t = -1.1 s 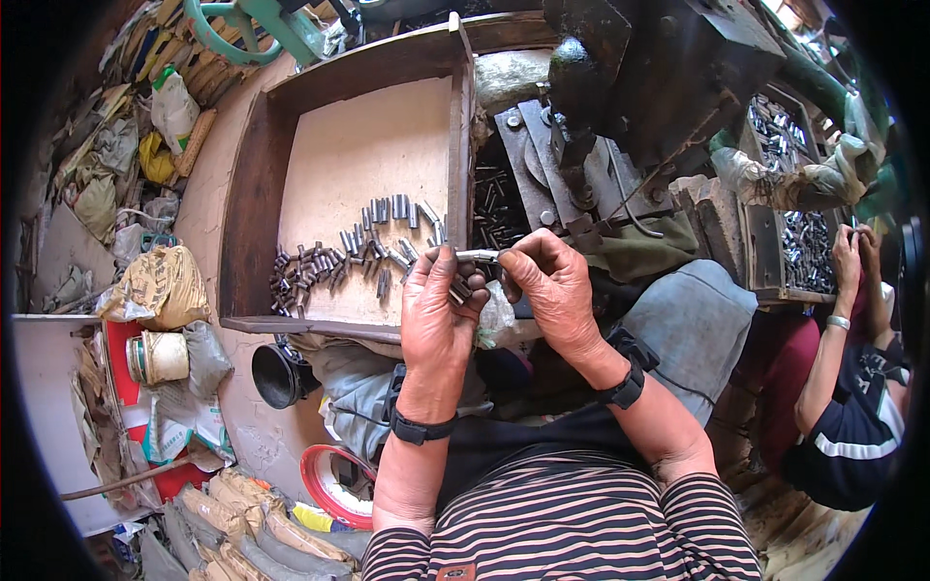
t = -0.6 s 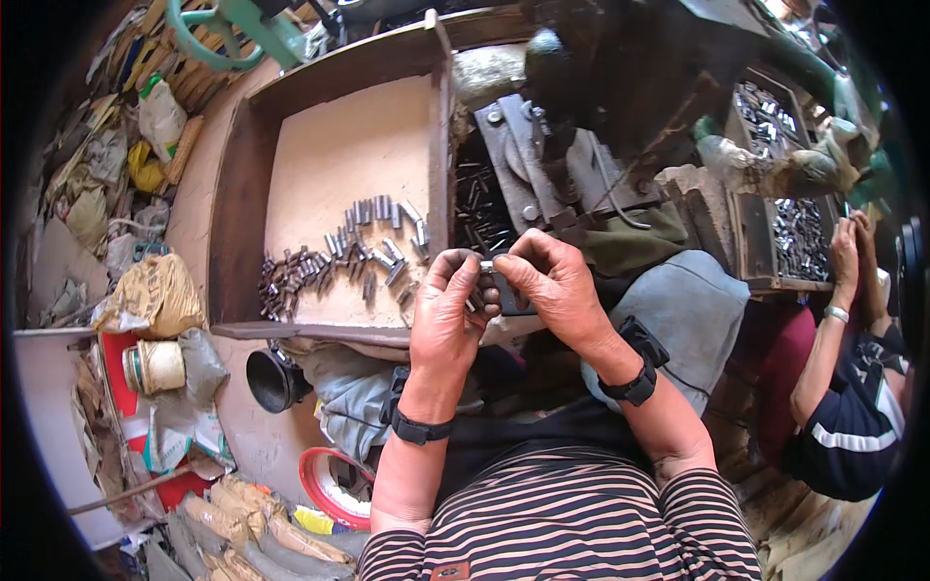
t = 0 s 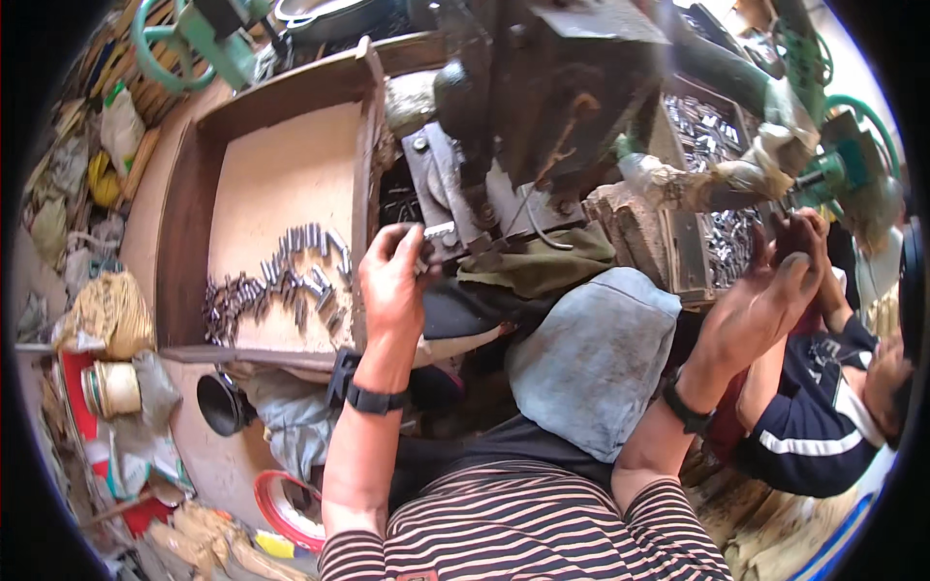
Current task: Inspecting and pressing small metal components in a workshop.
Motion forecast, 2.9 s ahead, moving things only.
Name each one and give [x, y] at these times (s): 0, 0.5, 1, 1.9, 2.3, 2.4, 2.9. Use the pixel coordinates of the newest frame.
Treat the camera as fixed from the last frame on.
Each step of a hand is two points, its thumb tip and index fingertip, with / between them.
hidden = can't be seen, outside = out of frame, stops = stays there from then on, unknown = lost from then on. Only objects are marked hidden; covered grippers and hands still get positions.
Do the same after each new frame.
small shiny metal cylinder: [439, 229] [444, 167] [439, 172] [430, 179] [446, 169] stops
left hand: [416, 229]/[416, 230] [427, 165]/[429, 170] [450, 153]/[447, 162] [426, 162]/[422, 168] stops
right hand: [771, 237]/[784, 212] [789, 108]/[766, 88] [737, 133]/[733, 132] [757, 91]/[743, 74] [759, 90]/[746, 80] [757, 89]/[744, 80] [750, 107]/[744, 96]

